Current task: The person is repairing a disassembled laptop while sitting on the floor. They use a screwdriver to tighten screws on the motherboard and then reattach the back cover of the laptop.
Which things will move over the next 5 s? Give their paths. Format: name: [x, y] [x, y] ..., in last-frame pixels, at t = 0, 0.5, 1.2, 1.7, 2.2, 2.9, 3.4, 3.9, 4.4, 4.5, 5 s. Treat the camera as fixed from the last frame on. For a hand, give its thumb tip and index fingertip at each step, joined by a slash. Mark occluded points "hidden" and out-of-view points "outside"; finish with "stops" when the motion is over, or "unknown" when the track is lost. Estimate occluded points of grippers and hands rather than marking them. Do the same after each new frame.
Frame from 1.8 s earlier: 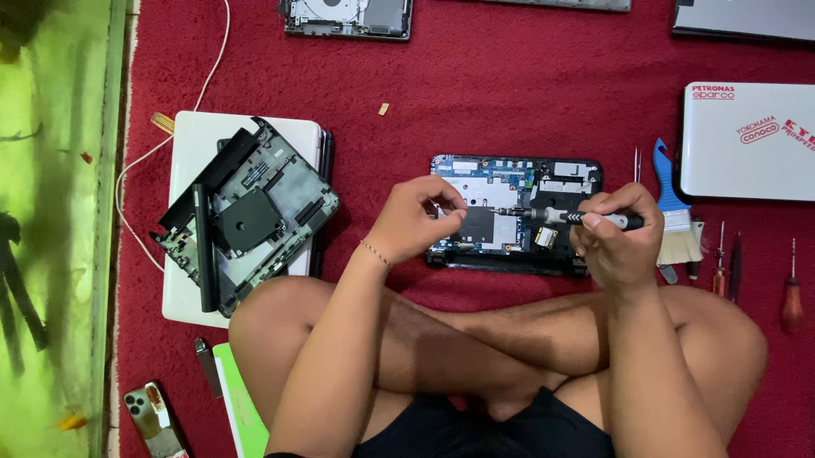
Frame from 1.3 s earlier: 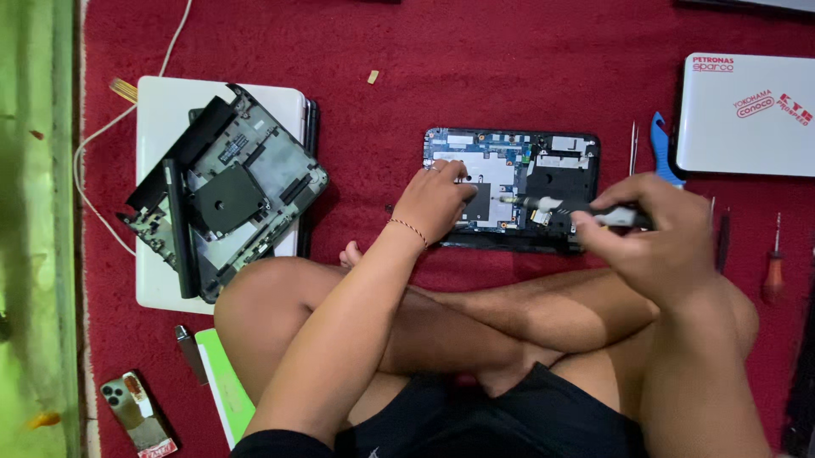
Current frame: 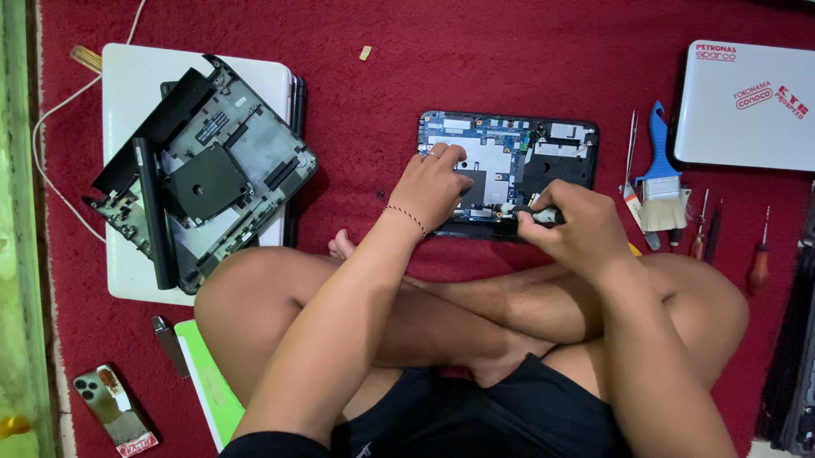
black and grey precision screwdriver: [535, 214] [529, 215] [519, 217] [487, 216] [489, 211] [488, 206] [488, 210] [531, 209] [545, 206] stops
left hand: [456, 197]/[463, 188] [457, 197]/[464, 188] [457, 197]/[464, 187] [457, 194]/[464, 187] [456, 196]/[464, 185] [456, 197]/[465, 183] [455, 197]/[463, 185] [391, 150]/[400, 138] [396, 206]/[394, 207] [397, 206]/[392, 206] [399, 215]/[399, 208]
right hand: [527, 214]/[537, 206] [519, 215]/[529, 208] [508, 215]/[518, 207] [488, 215]/[503, 209] [489, 212]/[508, 202] [491, 213]/[509, 200] [489, 213]/[506, 201] [520, 224]/[543, 210] [556, 208]/[574, 211] stops

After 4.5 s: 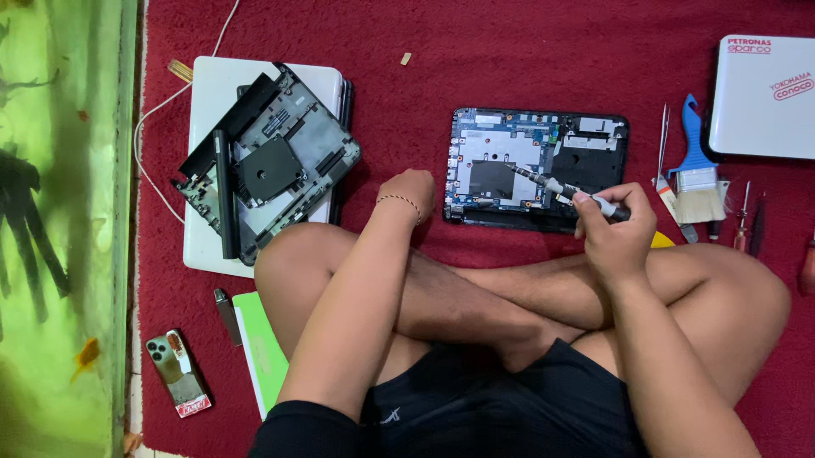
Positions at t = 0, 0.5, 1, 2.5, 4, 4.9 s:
left hand: [429, 198]/[424, 199] [430, 206]/[431, 200] [431, 206]/[427, 208] [423, 207]/[417, 198] [484, 171]/[493, 167] [485, 174]/[500, 164]

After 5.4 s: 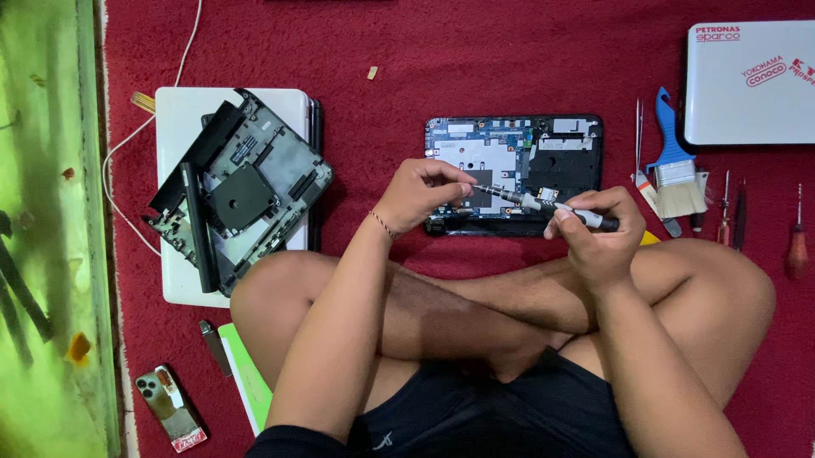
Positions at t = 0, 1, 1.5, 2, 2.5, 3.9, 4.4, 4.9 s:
black and grey precision screwdriver: [548, 206] [559, 196] [537, 175] [513, 158] [508, 160] [471, 149] [466, 155] hidden
left hand: [468, 191]/[474, 179] [444, 182]/[439, 149] [447, 182]/[444, 145] [448, 180]/[448, 144] [447, 179]/[449, 144] [442, 178]/[445, 144] [435, 185]/[439, 140] [379, 214]/[388, 202]
right hand: [559, 206]/[579, 207] [570, 195]/[588, 197] [535, 174]/[550, 162] [501, 157]/[511, 149] [497, 159]/[504, 152] [462, 152]/[487, 136] stops

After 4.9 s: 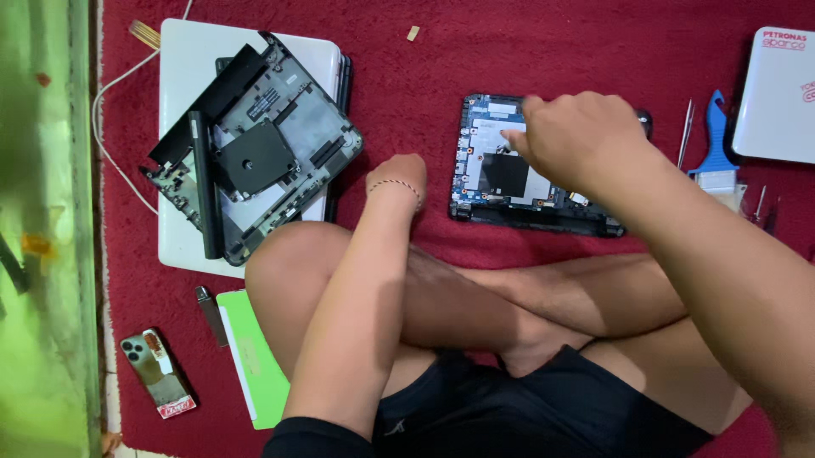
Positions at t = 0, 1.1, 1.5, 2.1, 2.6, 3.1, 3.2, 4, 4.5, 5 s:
black and grey precision screwdriver: hidden hidden [532, 138] [597, 193] [594, 187] [599, 189] [600, 190] [541, 193] [540, 193] [533, 194]
left hand: [403, 191]/[411, 179] [439, 193]/[436, 191] [471, 176]/[473, 176] [503, 157]/[511, 145] [505, 158]/[512, 148] [502, 155]/[515, 146] [494, 151]/[505, 143] [485, 182]/[491, 149] stops
right hand: [511, 134]/[540, 121] [521, 138]/[530, 114] [528, 140]/[546, 123] [597, 196]/[622, 192] [596, 191]/[620, 189] [606, 190]/[633, 189] [610, 189]/[637, 185] [534, 191]/[547, 185] [531, 193]/[545, 187] [524, 197]/[535, 185]

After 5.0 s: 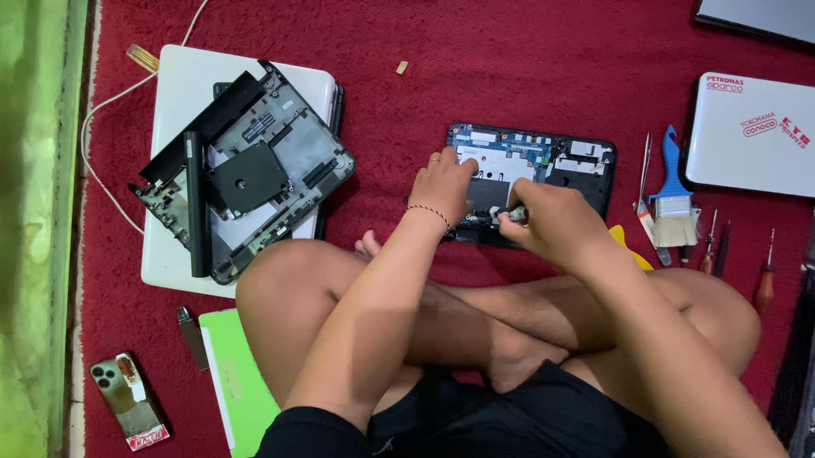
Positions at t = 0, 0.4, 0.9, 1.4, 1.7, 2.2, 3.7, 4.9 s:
black and grey precision screwdriver: [512, 215] [488, 208] [488, 212] [489, 211] [488, 210] hidden [488, 206] [582, 199]
left hand: [467, 204]/[473, 174] [463, 204]/[471, 172] [438, 187]/[449, 169] [407, 193]/[404, 199] [415, 200]/[417, 205] [429, 218]/[423, 211] [481, 178]/[483, 162] [507, 182]/[505, 167]
right hand: [504, 218]/[514, 207] [487, 213]/[494, 196] [488, 214]/[507, 202] [492, 212]/[511, 201] [485, 214]/[509, 198] [490, 207]/[507, 197] [497, 214]/[499, 194] [583, 202]/[601, 195]

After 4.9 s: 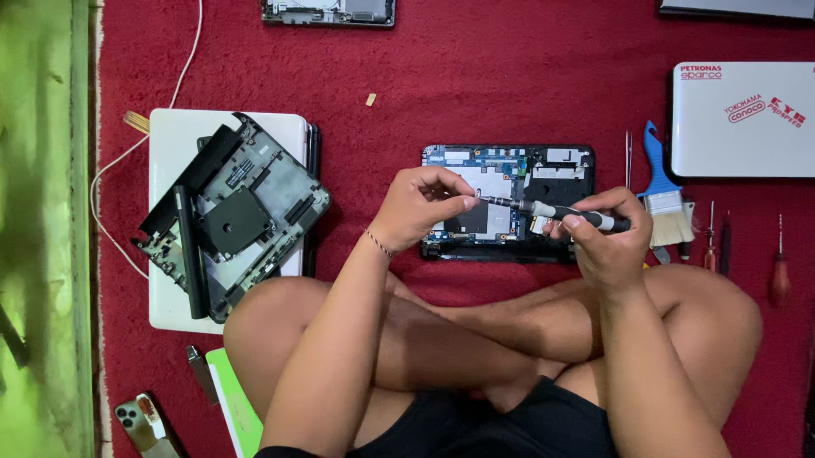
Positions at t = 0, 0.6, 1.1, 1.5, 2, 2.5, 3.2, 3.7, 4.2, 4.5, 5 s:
black and grey precision screwdriver: [555, 211] [556, 212] [556, 216] [548, 217] [518, 234] [529, 216] [550, 209] [553, 205] [554, 206] [559, 203] [560, 202]
left hand: [475, 204]/[472, 188] [476, 206]/[473, 191] [475, 209]/[474, 197] [457, 190]/[462, 187] [432, 170]/[432, 163] [415, 153]/[426, 162] [467, 179]/[472, 175] [471, 180]/[476, 176] [474, 178]/[476, 175] [471, 176]/[479, 170] [483, 187]/[485, 181]
right hand: [555, 215]/[575, 204] [561, 216]/[578, 207] [562, 220]/[580, 211] [555, 218]/[572, 208] [517, 236]/[527, 226] [533, 218]/[545, 212] [562, 212]/[577, 209] [563, 210]/[580, 203] [560, 209]/[581, 206] [569, 210]/[587, 205] [574, 208]/[588, 205]

